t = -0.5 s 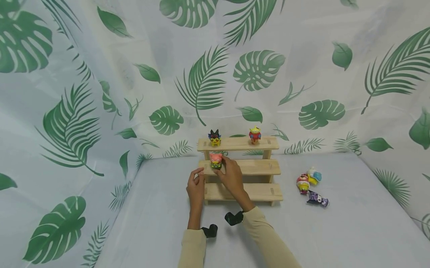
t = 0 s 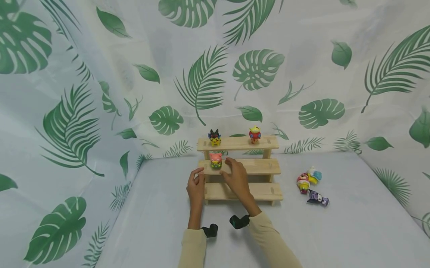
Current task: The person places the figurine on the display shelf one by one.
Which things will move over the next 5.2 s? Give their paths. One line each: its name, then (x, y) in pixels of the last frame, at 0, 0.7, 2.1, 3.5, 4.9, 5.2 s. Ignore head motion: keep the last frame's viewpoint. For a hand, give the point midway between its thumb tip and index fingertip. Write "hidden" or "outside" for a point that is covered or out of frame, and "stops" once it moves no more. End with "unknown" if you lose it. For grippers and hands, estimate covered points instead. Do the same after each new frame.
purple figurine with black ears: (318, 199) (318, 199) (318, 197) (316, 199) (275, 165) (270, 162)
right hand: (230, 165) (274, 167) (327, 196) (318, 198) (279, 165) (275, 163)

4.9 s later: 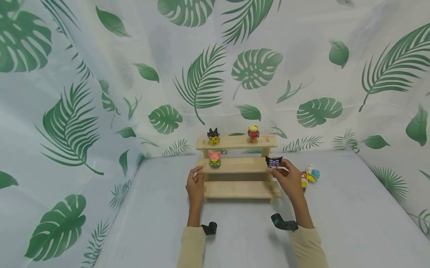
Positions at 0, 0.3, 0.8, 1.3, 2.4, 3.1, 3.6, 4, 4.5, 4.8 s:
purple figurine with black ears: (273, 164) (268, 161) (259, 160) (256, 159) stops
right hand: (278, 164) (273, 161) (265, 160) (262, 160) (262, 160) (262, 160) (262, 161) (266, 162) (284, 169) (306, 183)

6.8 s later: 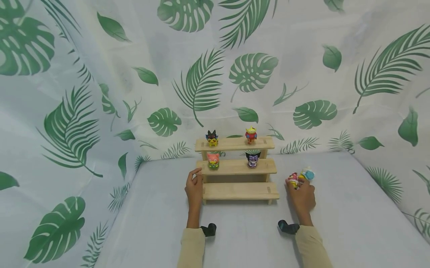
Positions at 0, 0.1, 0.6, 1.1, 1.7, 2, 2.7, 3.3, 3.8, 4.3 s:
red and pink bear figurine: (294, 181) (293, 181) (291, 183) (298, 186) (277, 179) (261, 181) (228, 184) (216, 185) stops
right hand: (301, 182) (301, 182) (298, 185) (308, 183) (284, 179) (267, 182) (235, 185) (223, 186) stops

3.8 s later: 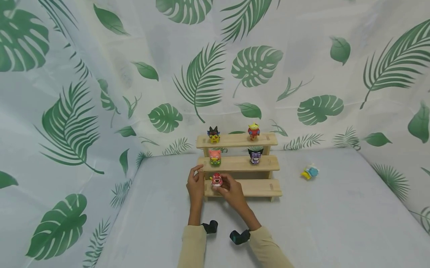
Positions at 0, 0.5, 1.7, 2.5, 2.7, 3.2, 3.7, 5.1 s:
right hand: (223, 182) (223, 182) (223, 182) (277, 182) (301, 184) (314, 178) (312, 169) (324, 175)

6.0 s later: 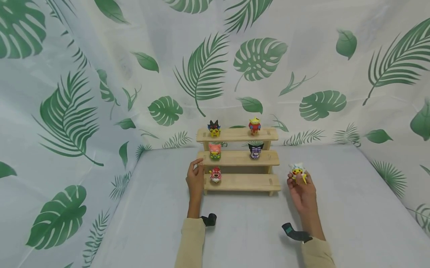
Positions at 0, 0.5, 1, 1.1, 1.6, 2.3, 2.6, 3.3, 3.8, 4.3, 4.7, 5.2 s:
yellow figurine with white and blue hood: (298, 173) (284, 174) (278, 173) (277, 173) (260, 174) (256, 176) stops
right hand: (305, 171) (291, 171) (286, 172) (284, 172) (267, 174) (265, 177) (264, 177) (263, 177) (263, 177) (263, 177) (267, 178) (279, 183)

